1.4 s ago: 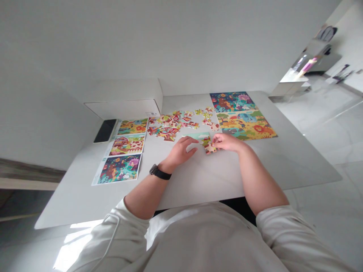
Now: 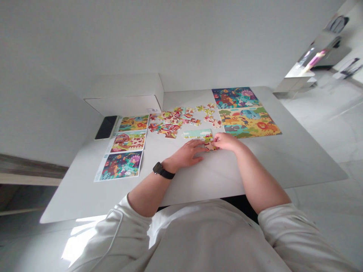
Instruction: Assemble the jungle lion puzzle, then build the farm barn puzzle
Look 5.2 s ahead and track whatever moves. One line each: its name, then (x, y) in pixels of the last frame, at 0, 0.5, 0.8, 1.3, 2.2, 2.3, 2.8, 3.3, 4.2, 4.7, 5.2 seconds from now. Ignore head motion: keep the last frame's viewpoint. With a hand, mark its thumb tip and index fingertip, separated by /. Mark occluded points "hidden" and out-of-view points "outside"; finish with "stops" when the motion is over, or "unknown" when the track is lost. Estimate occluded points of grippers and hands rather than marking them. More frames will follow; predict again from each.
red, cream and orange puzzle piece: (212, 147) (212, 150) (212, 155) stops
left hand: (202, 158)/(209, 151) (202, 159)/(208, 150) (202, 159)/(209, 151) (202, 159)/(209, 153) (191, 145)/(192, 136) (192, 145)/(192, 135) (173, 137)/(170, 131) (172, 138)/(172, 132) (166, 136)/(161, 130) (167, 137)/(168, 130) (166, 138)/(172, 130)
right hand: (212, 145)/(213, 145) (212, 149)/(214, 147) (215, 151)/(214, 150) (214, 151)/(214, 150) (207, 142)/(204, 137) (207, 142)/(204, 137) (208, 138)/(204, 136) (209, 138)/(205, 136) (191, 124)/(188, 120) (180, 121)/(178, 119) (176, 122)/(170, 120)

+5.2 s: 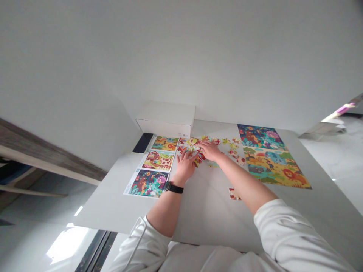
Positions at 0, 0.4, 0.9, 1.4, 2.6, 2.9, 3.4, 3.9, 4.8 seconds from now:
left hand: (192, 163)/(198, 156) (180, 159)/(181, 149) (189, 158)/(185, 150) (191, 161)/(187, 153) (191, 159)/(189, 148) (193, 163)/(196, 156) (194, 161)/(195, 153) (192, 159)/(193, 149) (194, 159)/(195, 155)
right hand: (202, 149)/(196, 145) (213, 148)/(212, 144) (201, 162)/(200, 160) (200, 169)/(196, 161) (203, 160)/(199, 154) (204, 147)/(201, 141) (214, 145)/(212, 143) (207, 152)/(205, 147) (199, 148)/(198, 142)

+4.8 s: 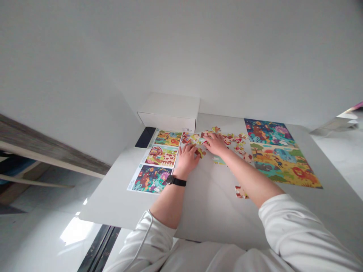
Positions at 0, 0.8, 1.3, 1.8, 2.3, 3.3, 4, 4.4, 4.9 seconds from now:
yellow-green puzzle piece: hidden (198, 139) (195, 138) (200, 137) (242, 154) (235, 169) stops
left hand: (198, 155)/(199, 151) (199, 156)/(200, 149) (200, 156)/(199, 149) (199, 156)/(200, 148) (203, 153)/(204, 147) (200, 159)/(204, 155) (195, 156)/(195, 155) (198, 157)/(200, 152) (209, 160)/(213, 151)
right hand: (204, 144)/(202, 137) (201, 137)/(198, 134) (197, 137)/(194, 135) (200, 138)/(198, 133) (243, 158)/(244, 155) (236, 169)/(233, 161) (237, 169)/(234, 162) (242, 164)/(240, 159) (239, 158)/(235, 152)

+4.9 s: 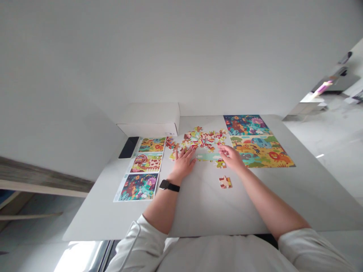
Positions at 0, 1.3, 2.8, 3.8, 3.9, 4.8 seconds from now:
red and yellow patterned puzzle piece: hidden (216, 137) (234, 142) (224, 160) (223, 160) (223, 171)
left hand: (194, 159)/(196, 150) (194, 159)/(194, 151) (195, 157)/(195, 150) (222, 164)/(217, 161) (221, 164)/(217, 161) (219, 174)/(221, 168)
right hand: (220, 152)/(216, 148) (212, 140)/(211, 136) (235, 144)/(239, 144) (227, 159)/(226, 156) (227, 160)/(226, 157) (224, 168)/(223, 167)

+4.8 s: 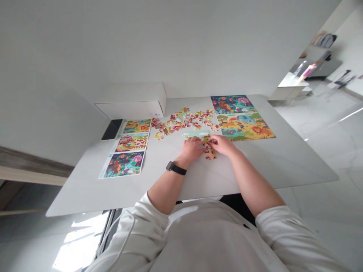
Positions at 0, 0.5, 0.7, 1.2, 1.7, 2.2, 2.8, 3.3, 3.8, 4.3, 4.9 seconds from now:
left hand: (204, 149)/(206, 144) (205, 150)/(206, 146) (205, 150)/(206, 146) (207, 151)/(207, 146) (210, 157)/(206, 152) (208, 163)/(204, 156) (207, 157)/(204, 151) (207, 157)/(205, 150) (208, 156)/(207, 153) (205, 153)/(207, 147) (190, 144)/(190, 135)

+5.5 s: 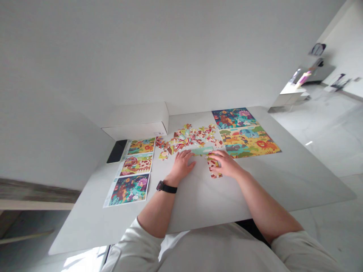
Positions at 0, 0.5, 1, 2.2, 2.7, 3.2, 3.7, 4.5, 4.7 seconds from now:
left hand: (193, 162)/(195, 154) (192, 161)/(193, 155) (187, 155)/(189, 152) (189, 154)/(189, 157) (188, 153)/(188, 158) (186, 152)/(187, 152) (186, 151)/(187, 150) stops
right hand: (211, 168)/(207, 158) (211, 169)/(206, 158) (222, 151)/(219, 146) (226, 149)/(225, 143) (223, 151)/(219, 148) (219, 153)/(216, 148) (219, 146)/(217, 144) (215, 129)/(213, 124) (215, 125)/(216, 123)

